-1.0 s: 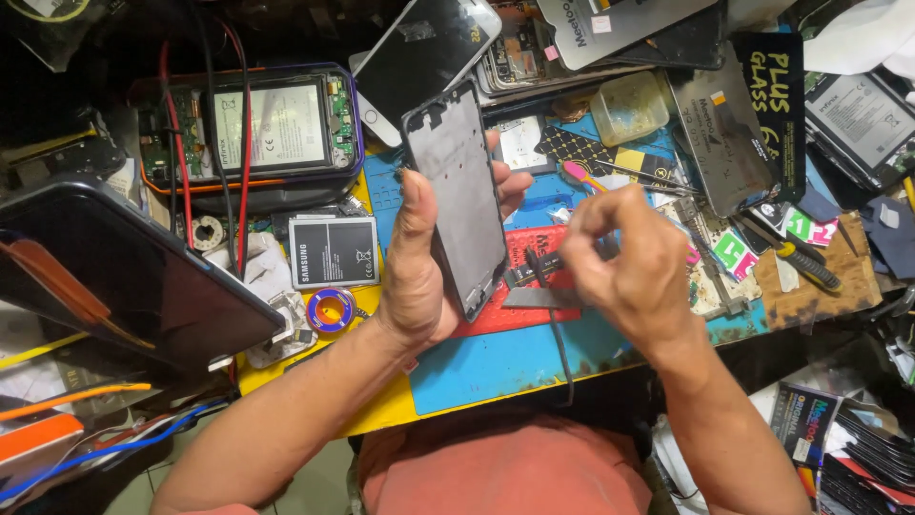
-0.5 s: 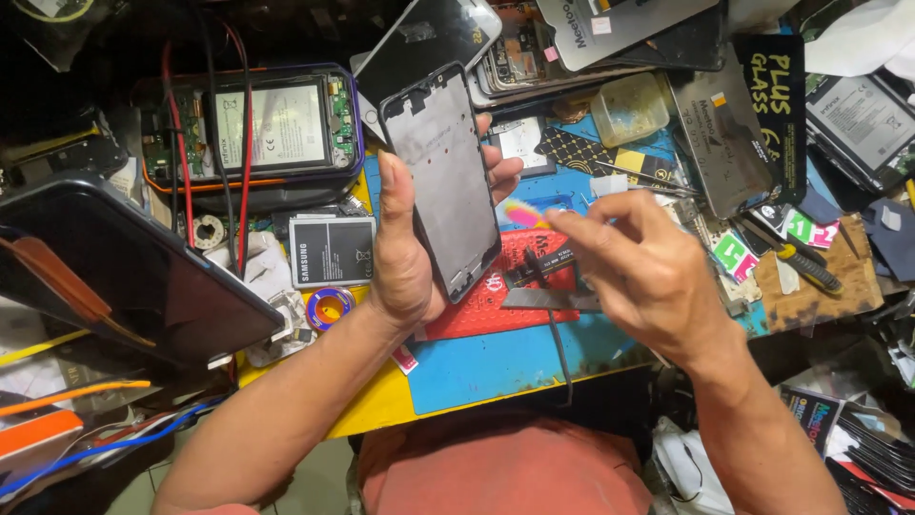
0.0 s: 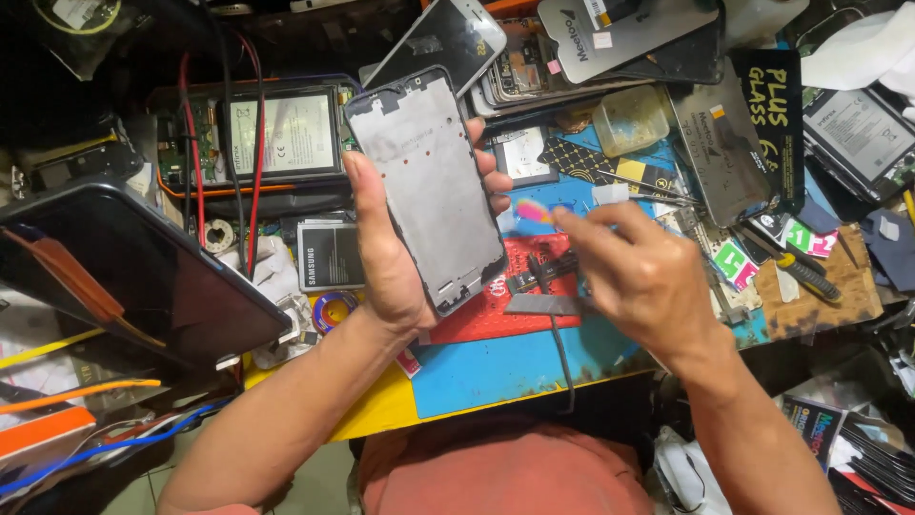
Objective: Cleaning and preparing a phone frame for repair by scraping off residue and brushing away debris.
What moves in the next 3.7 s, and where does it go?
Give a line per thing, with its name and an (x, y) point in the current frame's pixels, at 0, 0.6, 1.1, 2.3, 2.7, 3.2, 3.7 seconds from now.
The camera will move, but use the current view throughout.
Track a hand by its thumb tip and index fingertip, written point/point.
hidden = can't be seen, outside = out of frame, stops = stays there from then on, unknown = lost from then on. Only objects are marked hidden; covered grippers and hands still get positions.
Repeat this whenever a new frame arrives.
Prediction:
phone frame with grey metal plate: (427, 193) (446, 198) (460, 204) (461, 204) (483, 219) (487, 219) (507, 232)
pink toothbrush: (572, 225) (630, 229) (612, 227) (621, 218) (704, 243) stops
left hand: (343, 165)/(477, 127) (366, 165)/(497, 134) (401, 188)/(503, 145) (390, 162)/(509, 143) (422, 173)/(524, 166) (439, 191)/(527, 163) (482, 218)/(538, 186)
right hand: (584, 238)/(559, 211) (547, 267)/(539, 250) (587, 232)/(597, 204) (637, 233)/(609, 208) (603, 283)/(677, 216) (547, 218)/(553, 200) (524, 215)/(534, 220)

